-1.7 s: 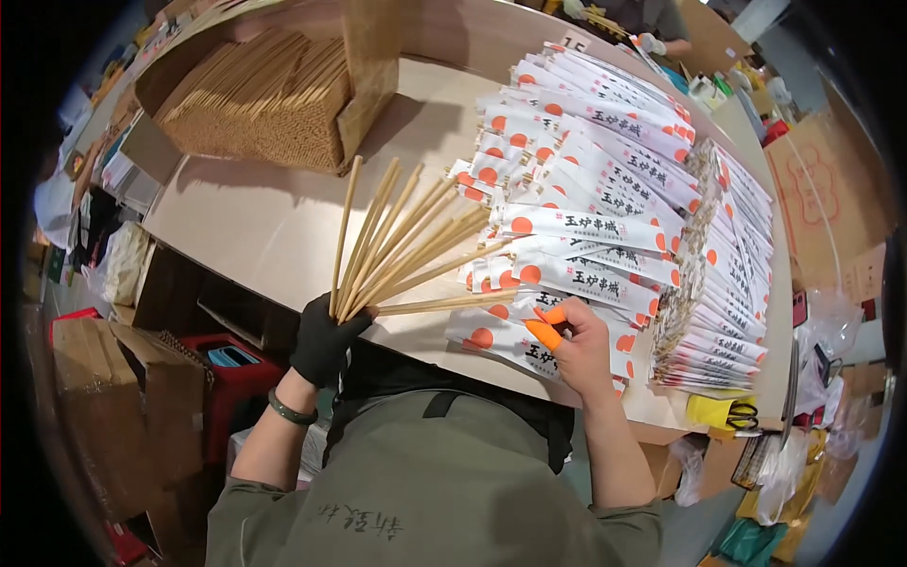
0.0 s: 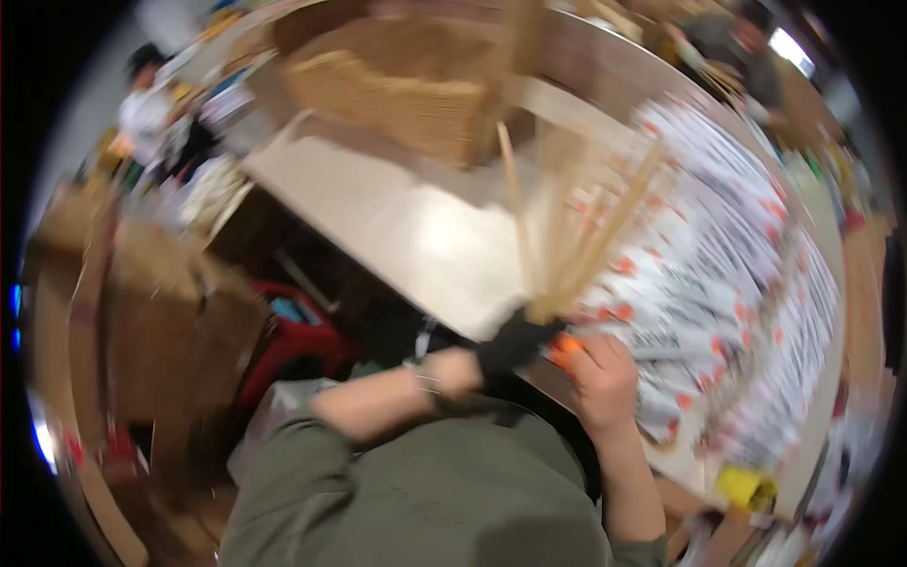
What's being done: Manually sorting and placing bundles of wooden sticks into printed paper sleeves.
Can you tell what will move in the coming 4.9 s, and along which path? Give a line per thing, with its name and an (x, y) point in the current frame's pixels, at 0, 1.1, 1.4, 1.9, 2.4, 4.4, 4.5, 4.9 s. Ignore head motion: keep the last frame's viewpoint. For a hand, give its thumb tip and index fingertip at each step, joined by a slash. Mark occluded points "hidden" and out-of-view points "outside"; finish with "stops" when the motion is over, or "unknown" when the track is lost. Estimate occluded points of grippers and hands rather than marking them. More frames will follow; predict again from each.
bundle of wooden chopsticks: (567, 234) (521, 239) (514, 247) (493, 252) (489, 254) (562, 252) (582, 268) (563, 256)
white printed paper sleeve: hidden (643, 399) (659, 368) (628, 389) (639, 386) (663, 333) (662, 332) (657, 338)
left hand: (552, 315)/(558, 308) (493, 305)/(487, 304) (469, 309)/(465, 310) (455, 310)/(448, 311) (445, 312)/(440, 307) (535, 299)/(538, 294) (548, 328)/(546, 321) (535, 318)/(539, 319)
right hand: (584, 355)/(583, 348) (595, 381)/(601, 373) (625, 361)/(634, 363) (581, 378)/(590, 371) (589, 374)/(596, 368) (589, 381)/(619, 331) (579, 384)/(602, 333) (568, 386)/(584, 342)

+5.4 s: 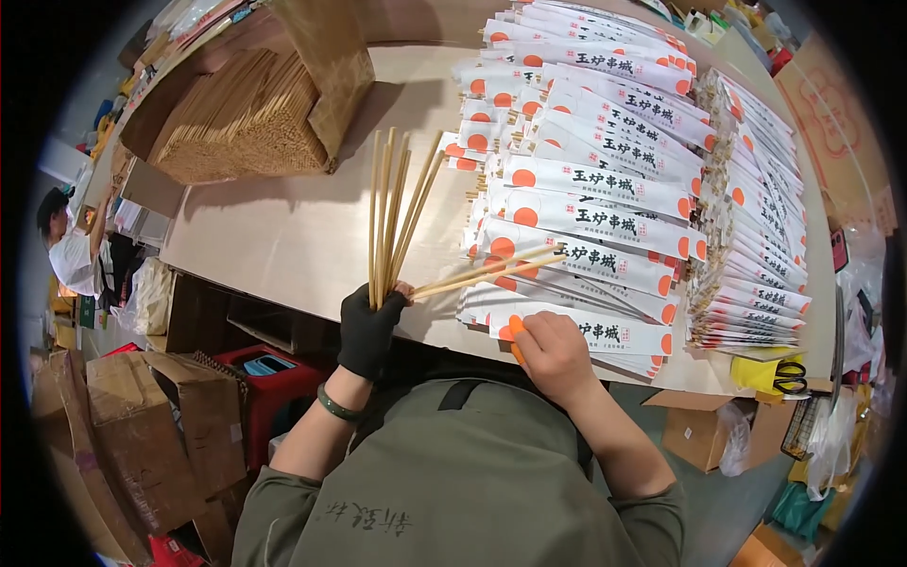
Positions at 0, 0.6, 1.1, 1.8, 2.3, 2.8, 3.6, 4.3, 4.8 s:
bundle of wooden chopsticks: (395, 220) (357, 240) (368, 239) (435, 202) (399, 233) (421, 186) (422, 230) (448, 191) (409, 212)
white printed paper sleeve: (584, 332) (596, 325) (595, 323) (590, 261) stops
white printed paper sleeve: hidden hidden hidden (575, 330) (597, 298) (556, 301) (585, 227) stops
white printed paper sleeve: hidden hidden hidden hidden hidden hidden (591, 334) (558, 297) (604, 192)
left hand: (403, 290)/(406, 291) (366, 314)/(360, 315) (359, 312)/(357, 310) (401, 268)/(403, 261) (383, 300)/(386, 300) (426, 285)/(437, 279) (401, 292)/(404, 298) (430, 266)/(444, 269) (400, 265)/(414, 266)
right hand: (525, 346)/(520, 329) (530, 319)/(539, 318) (529, 334)/(528, 319) (528, 345)/(522, 330) (535, 305)/(550, 304) (488, 319)/(483, 302) (530, 323)/(537, 314) (478, 319)/(476, 302) (524, 340)/(522, 325)

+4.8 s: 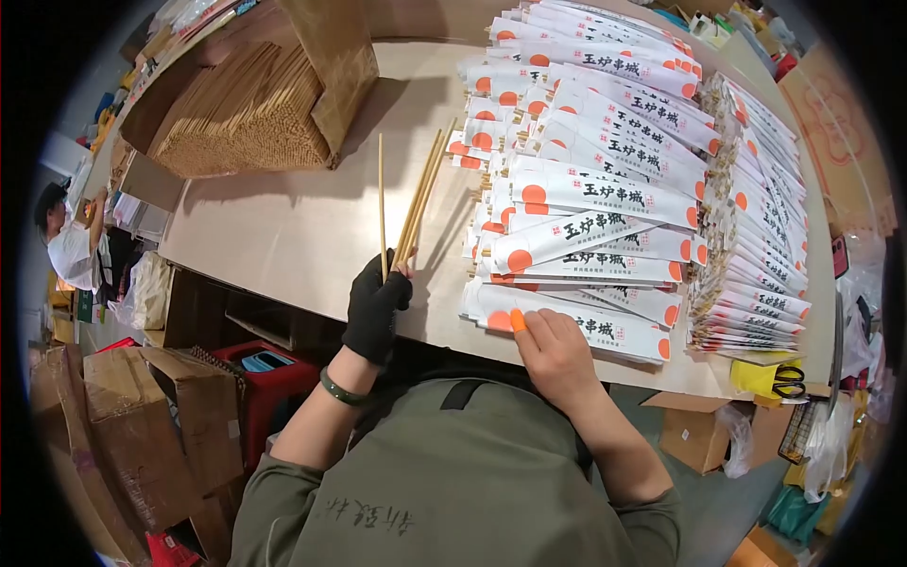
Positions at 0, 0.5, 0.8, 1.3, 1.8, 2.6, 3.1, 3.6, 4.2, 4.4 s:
bundle of wooden chopsticks: (412, 210) (437, 259) (434, 278) (431, 286) (388, 154) (455, 258) (445, 292) hidden hidden hidden
pile of filled paper sleeves: (591, 152) (591, 152) (591, 152) (591, 152) (591, 152) (591, 152) (591, 152) (591, 152) (599, 108) (581, 102)
white printed paper sleeve: (578, 325) (591, 318) (604, 302) (599, 305) (597, 234) (596, 234) (596, 234) hidden hidden hidden
white printed paper sleeve: hidden hidden hidden hidden (562, 320) (602, 307) (605, 311) (595, 240) hidden hidden
left hand: (403, 263)/(416, 265) (387, 307)/(393, 303) (373, 319)/(376, 308) (373, 321)/(381, 310) (410, 217)/(426, 225) (387, 304)/(396, 305) (377, 318)/(380, 304) (507, 279)/(481, 231) (523, 345)/(538, 318) (515, 326)/(521, 297)
right hand: (526, 341)/(524, 326) (538, 314)/(551, 309) (554, 298)/(567, 297) (562, 316)/(565, 308) (539, 282)/(544, 262) (546, 299)/(565, 301) (553, 303)/(569, 304) (541, 261)/(536, 238) (569, 181)/(573, 136) (559, 202)/(567, 159)

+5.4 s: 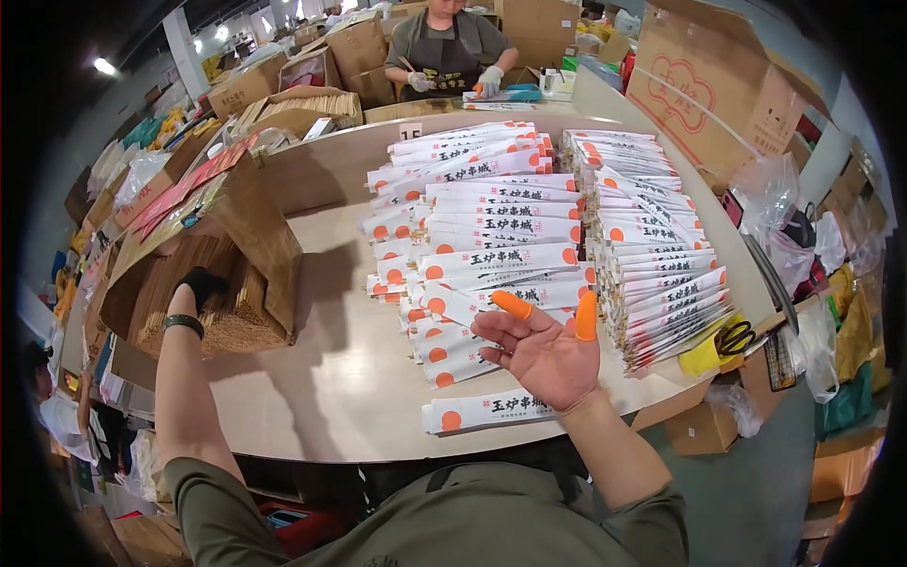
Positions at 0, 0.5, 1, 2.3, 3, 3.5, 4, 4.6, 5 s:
thick bundle of wooden chopsticks: hidden (213, 300) (382, 387) (292, 361) (332, 372) (338, 391) (352, 331) (348, 360) (338, 372)
white printed paper sleeve: (510, 407) (510, 407) (510, 407) (510, 407) (527, 406) (532, 386) (490, 385) (491, 338) (491, 338)
white printed paper sleeve: hidden hidden hidden hidden hidden hidden hidden (520, 403) (523, 375)
left hand: (221, 289)/(213, 290) (248, 341)/(250, 337) (410, 413)/(388, 393) (359, 400)/(355, 400) (366, 420)/(353, 415) (355, 445)/(345, 436) (406, 405)/(401, 397) (377, 420)/(373, 420) (360, 437)/(360, 438)
right hand: (588, 296)/(494, 297) (528, 327)/(440, 337) (351, 414)/(347, 365) (451, 403)/(443, 399) (485, 431)/(480, 421) (479, 393)/(491, 389) (442, 420)/(431, 404) (483, 429)/(481, 420) (480, 385)/(492, 380)

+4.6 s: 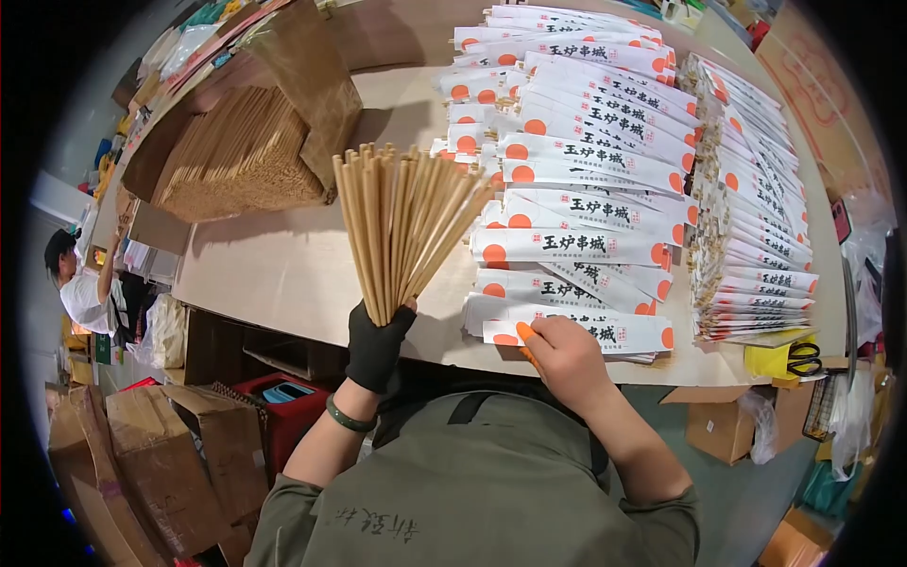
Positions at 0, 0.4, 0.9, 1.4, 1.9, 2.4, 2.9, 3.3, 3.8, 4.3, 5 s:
thick bundle of wooden chopsticks: (394, 230) (379, 241) (407, 261) (385, 178) (377, 225) (385, 257) (371, 181) (386, 216) (392, 224) (411, 241) (414, 201)
white printed paper sleeve: (581, 333) (597, 302) (597, 296) (565, 268) (571, 280) (571, 280) hidden hidden hidden hidden hidden
white printed paper sleeve: hidden hidden hidden hidden (586, 333) (597, 307) (570, 250) (574, 243) (574, 243) (574, 243) hidden
white printed paper sleeve: hidden hidden hidden hidden hidden hidden hidden (576, 334) (579, 336) (606, 309) (580, 275)
left hand: (411, 307)/(407, 305) (386, 324)/(387, 324) (384, 340)/(382, 340) (436, 270)/(439, 275) (395, 296)/(384, 287) (379, 318)/(370, 303) (427, 265)/(427, 275) (409, 283)/(399, 279) (403, 289)/(392, 284) (397, 313)/(388, 301) (407, 280)/(405, 281)
right hand: (529, 350)/(531, 339) (544, 298)/(559, 296) (543, 302)/(551, 295) (495, 306)/(495, 278) (520, 342)/(524, 331) (542, 309)/(553, 304) (511, 309)/(507, 277) (528, 347)/(520, 330) (520, 345)/(521, 334) (554, 308)/(562, 308) (516, 353)/(514, 334)

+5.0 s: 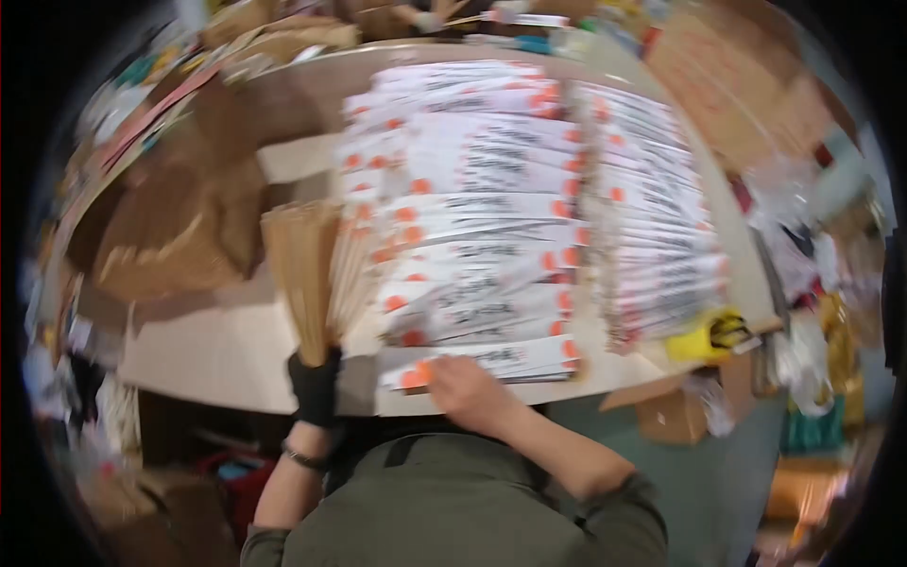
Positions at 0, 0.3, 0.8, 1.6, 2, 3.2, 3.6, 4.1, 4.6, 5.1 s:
thick bundle of wooden chopsticks: (315, 276) (306, 313) (296, 324) (308, 308) (330, 310) (306, 321) (302, 276) (281, 285) (287, 322) (292, 265)
white printed paper sleeve: (489, 360) (494, 356) (501, 344) (470, 351) (467, 327) stops
white printed paper sleeve: hidden hidden hidden hidden (469, 364) (507, 340) (459, 358) (490, 270) stops
white printed paper sleeve: hidden hidden hidden hidden hidden hidden hidden (479, 365) (499, 344) (450, 286)
left hand: (320, 349)/(318, 350) (319, 369)/(309, 367) (298, 383)/(289, 374) (318, 372)/(316, 363) (317, 350)/(309, 345) (304, 392)/(300, 385) (349, 360)/(353, 354) (310, 345)/(311, 345) (299, 383)/(295, 378) (337, 341)/(341, 341)
right hand: (429, 396)/(423, 380) (440, 379)/(443, 368) (449, 356)/(460, 348) (421, 376)/(420, 361) (431, 392)/(420, 373) (455, 344)/(464, 339) (401, 380)/(408, 373) (434, 392)/(429, 381) (444, 352)/(455, 349) (399, 347)/(399, 328)

